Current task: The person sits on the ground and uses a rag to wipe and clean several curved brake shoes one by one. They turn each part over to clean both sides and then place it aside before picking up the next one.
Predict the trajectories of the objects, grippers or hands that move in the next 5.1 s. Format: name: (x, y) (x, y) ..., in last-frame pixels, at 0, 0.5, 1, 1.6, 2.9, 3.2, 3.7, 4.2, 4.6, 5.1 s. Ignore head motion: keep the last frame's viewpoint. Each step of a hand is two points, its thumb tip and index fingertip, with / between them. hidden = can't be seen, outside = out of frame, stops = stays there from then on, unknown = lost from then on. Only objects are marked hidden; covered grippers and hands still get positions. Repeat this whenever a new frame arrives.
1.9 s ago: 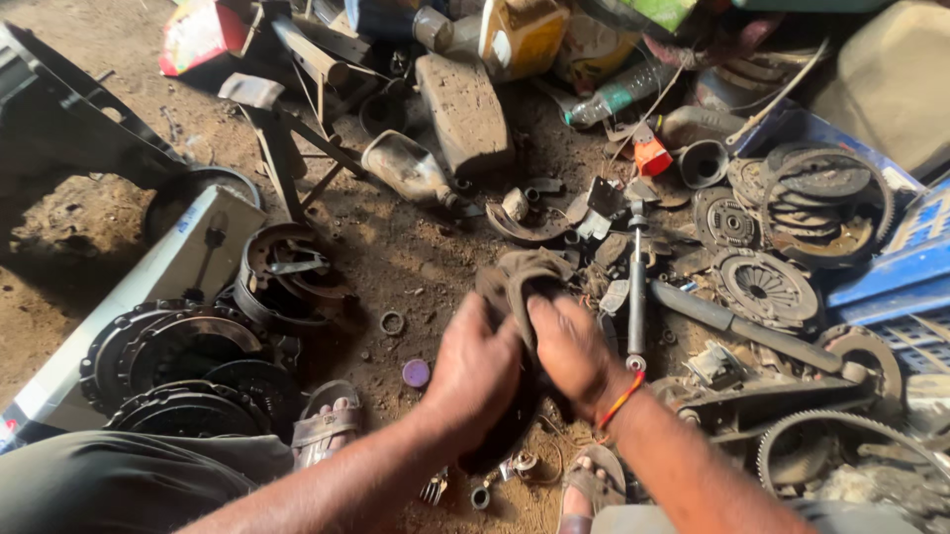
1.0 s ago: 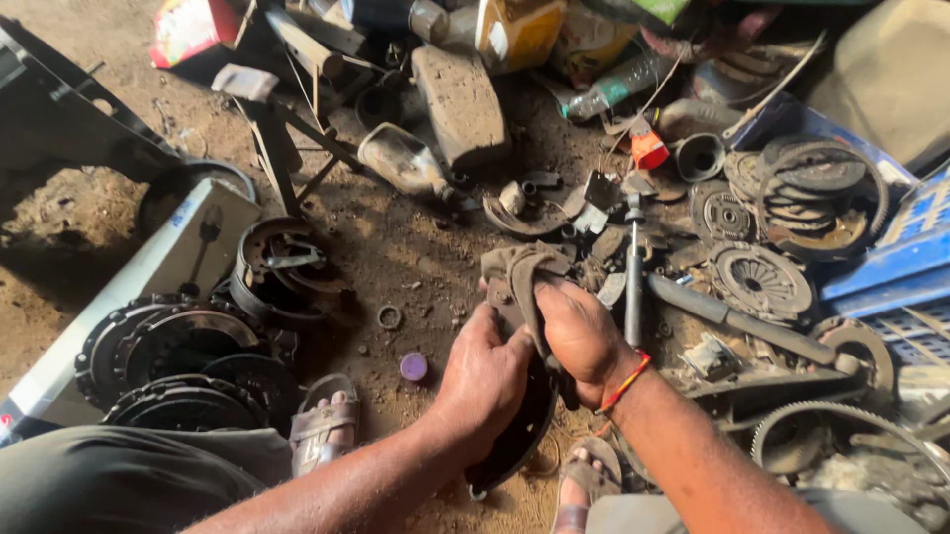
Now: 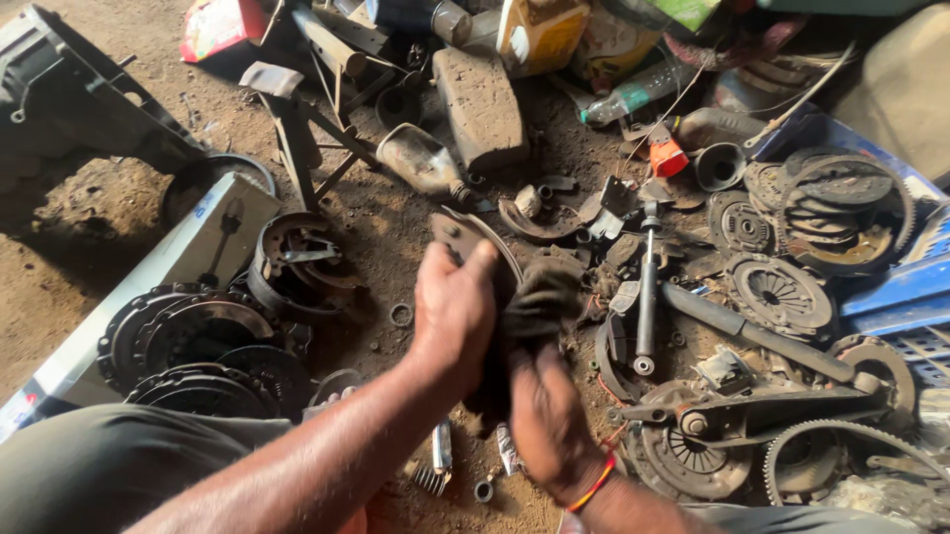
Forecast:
dirty brown rag: (540, 304) (535, 273) (528, 308) (520, 316) (663, 255) (572, 269) (583, 299) (587, 254) (576, 281) (567, 243)
curved brake shoe with lever: (493, 274) (540, 398) (486, 274) (477, 267) (570, 321) (521, 311) (541, 317) (529, 307) (540, 344) (507, 347)
left hand: (486, 245)/(481, 251) (552, 313)/(533, 317) (452, 231)/(468, 254) (454, 243)/(479, 259) (547, 283)/(548, 366) (524, 241)/(518, 329) (537, 265)/(515, 352) (519, 246)/(534, 324) (557, 296)/(532, 354) (515, 253)/(543, 317)
right hand: (519, 347)/(499, 322) (561, 277)/(524, 269) (511, 353)/(494, 317) (491, 368)/(504, 297) (727, 200)/(672, 193) (594, 305)/(569, 265) (610, 254)/(581, 253) (585, 281)/(566, 257) (581, 269)/(563, 264) (573, 285)/(548, 241)

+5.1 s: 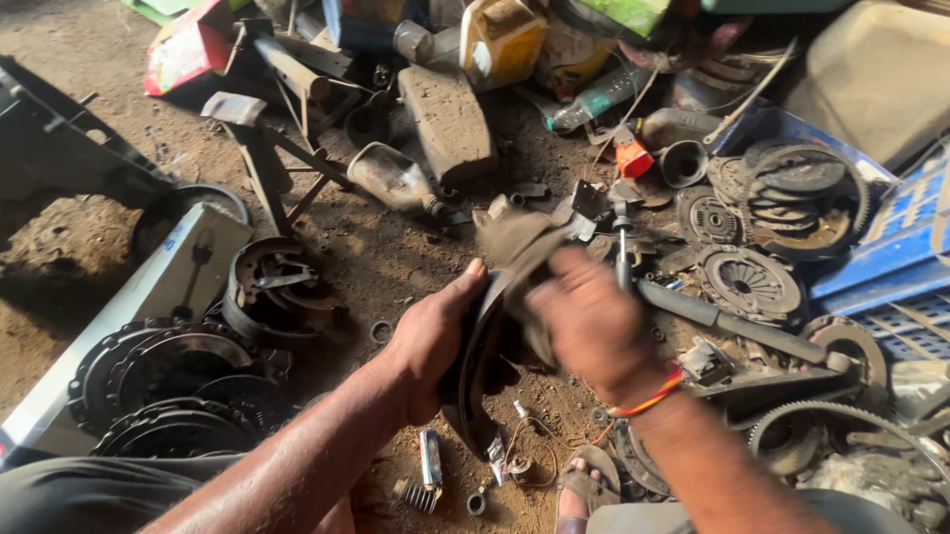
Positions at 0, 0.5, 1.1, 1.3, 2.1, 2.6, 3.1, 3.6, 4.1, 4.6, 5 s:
dirty brown rag: (522, 249) (570, 254) (480, 308) (468, 332) (482, 305) (491, 338) (493, 323) (510, 317) (489, 351) (572, 273) (639, 269)
curved brake shoe with lever: (475, 356) (489, 334) (454, 293) (427, 276) (454, 271) (434, 288) (461, 278) (440, 281) (438, 269) (481, 288) (504, 292)
left hand: (475, 262)/(510, 323) (467, 261)/(508, 312) (422, 237)/(470, 262) (387, 223)/(428, 248) (470, 246)/(472, 252) (450, 234)/(454, 240) (473, 250)/(487, 257) (429, 217)/(446, 217) (427, 219)/(442, 209) (460, 258)/(456, 259) (486, 291)/(486, 295)
right hand: (532, 290)/(504, 249) (576, 253)/(563, 236) (471, 338)/(467, 327) (464, 349)/(453, 344) (484, 315)/(468, 283) (520, 354)/(485, 343) (491, 334)/(458, 307) (540, 319)/(510, 327) (487, 331)/(468, 310) (576, 266)/(575, 226) (693, 213)/(688, 183)

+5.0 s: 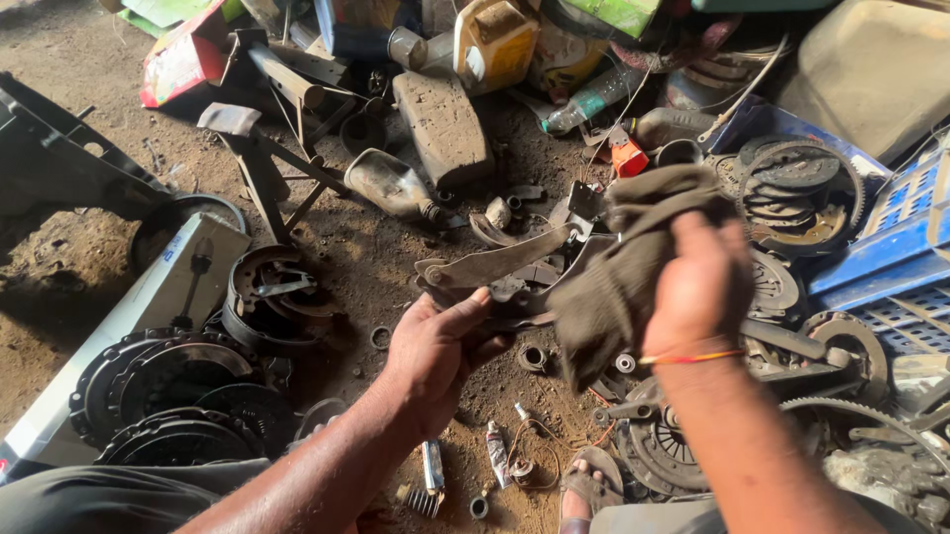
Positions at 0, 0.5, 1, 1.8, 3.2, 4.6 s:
dirty brown rag: (631, 267) (567, 247) (625, 284) (548, 298) (536, 299) (507, 283)
curved brake shoe with lever: (497, 294) (523, 306) (529, 375) (497, 399) (501, 427) (505, 393)
left hand: (479, 293)/(479, 297) (475, 298)/(489, 305) (511, 355)/(513, 358) (474, 301)/(508, 329) (484, 306)/(501, 340) (483, 296)/(517, 307)
right hand: (682, 210)/(676, 180) (591, 255)/(574, 245) (616, 233)/(615, 214) (564, 270)/(540, 257) (559, 312)/(549, 307) (528, 285)/(523, 280)

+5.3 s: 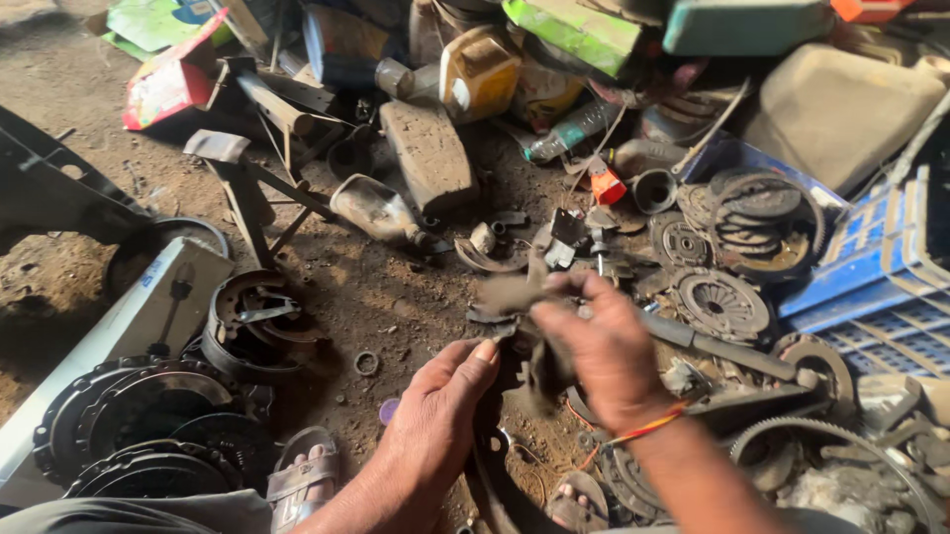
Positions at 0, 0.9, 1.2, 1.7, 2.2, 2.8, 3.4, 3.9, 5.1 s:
dirty brown rag: (527, 311) (585, 286) (569, 297) (578, 307) (487, 310) (475, 461) (478, 330) (528, 338) (557, 379)
curved brake shoe with lever: (493, 445) (504, 429) (512, 436) (491, 407) (481, 405) (444, 375) (451, 376) (457, 366) (432, 334)
left hand: (487, 350)/(512, 361) (502, 349)/(517, 372) (512, 361)/(552, 391) (481, 347)/(532, 362) (474, 334)/(504, 337) (435, 312)/(456, 324) (437, 301)/(463, 304) (429, 298)/(457, 319) (394, 277)/(422, 291)
right hand: (546, 307)/(550, 287) (604, 254)/(599, 248) (602, 255)/(587, 243) (599, 259)/(596, 244) (497, 339)/(499, 317) (486, 467)/(473, 461) (494, 362)/(472, 349) (544, 310)/(529, 296) (578, 365)/(558, 381)

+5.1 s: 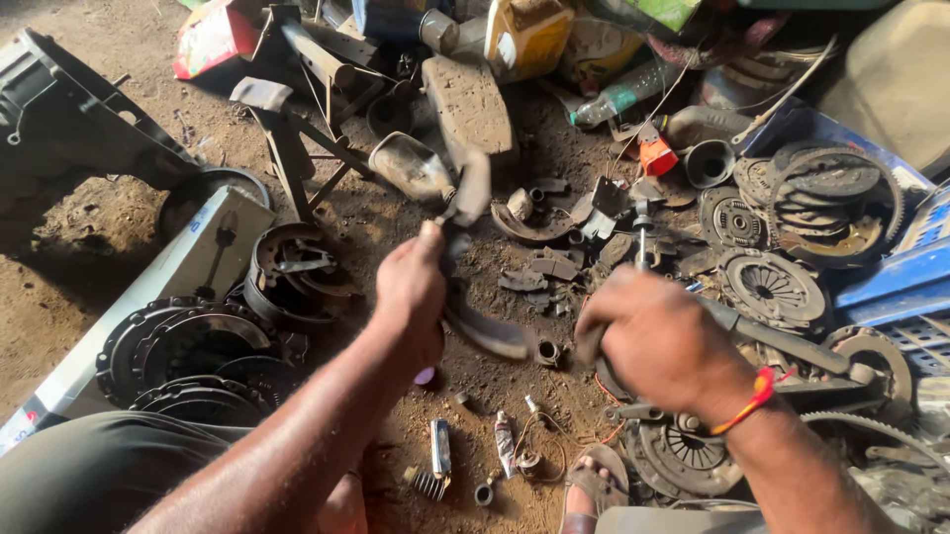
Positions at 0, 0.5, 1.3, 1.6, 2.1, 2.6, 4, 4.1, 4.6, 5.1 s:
dirty brown rag: (591, 341) (515, 317) (573, 235) (647, 262) (533, 271) (554, 276) (498, 303) (496, 309) (498, 281) (545, 263)
curved brake shoe with lever: (463, 289) (460, 299) (563, 323) (525, 331) (515, 327) (490, 290) (477, 326) (482, 310) (479, 340) (520, 350)
left hand: (427, 228)/(455, 245) (435, 250)/(457, 270) (554, 295)/(564, 336) (505, 296)/(544, 328) (505, 286)/(532, 320) (465, 235)/(488, 269) (451, 209)/(538, 252) (447, 206)/(543, 273) (433, 213)/(508, 249) (507, 261)/(560, 273)
right hand: (615, 329)/(592, 343) (528, 345)/(522, 300) (578, 248)/(569, 225) (705, 190)/(660, 180) (538, 303)/(532, 261) (577, 279)/(555, 269) (486, 340)/(505, 246) (486, 335)/(497, 262) (484, 320)/(501, 250) (537, 268)/(543, 238)

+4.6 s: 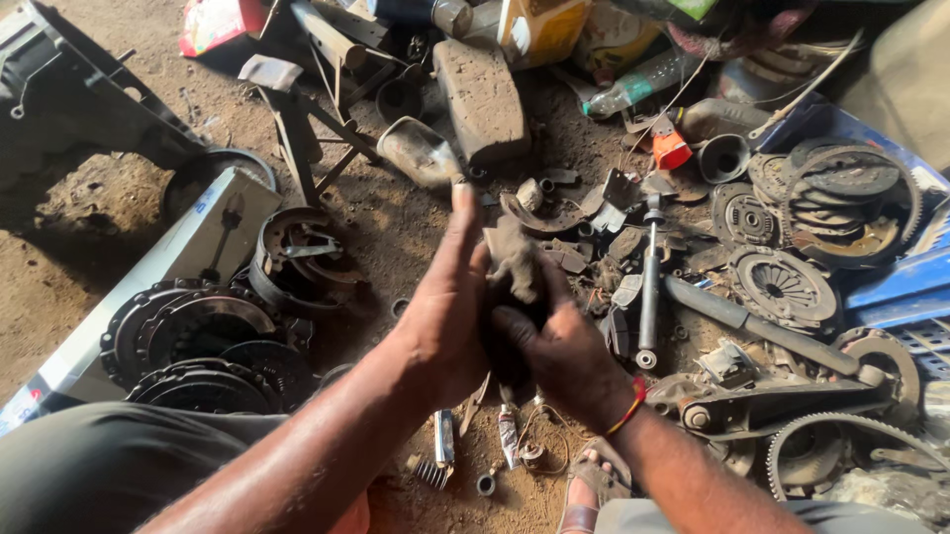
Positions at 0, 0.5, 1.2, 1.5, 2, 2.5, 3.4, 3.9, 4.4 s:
dirty brown rag: (514, 274) (561, 257) (648, 257) (668, 280) (548, 265) (527, 301) (541, 281) (559, 307) (504, 283)
curved brake shoe with lever: (494, 334) (537, 346) (545, 337) (523, 332) (524, 310) (478, 248) (509, 296) (495, 274) (531, 293)
left hand: (453, 202)/(524, 242) (530, 254)/(578, 268) (533, 293)/(564, 295) (511, 278)/(532, 270) (516, 250)/(515, 213) (439, 167)/(454, 206) (467, 228)/(551, 265) (409, 184)/(514, 233) (458, 217)/(540, 261)
right hand: (499, 314)/(517, 243) (553, 262)/(559, 232) (693, 207)/(668, 199) (736, 211)/(692, 193) (554, 276)/(557, 231) (508, 314)/(496, 310) (529, 302)/(526, 254) (596, 287)/(563, 288) (531, 317)/(526, 296)

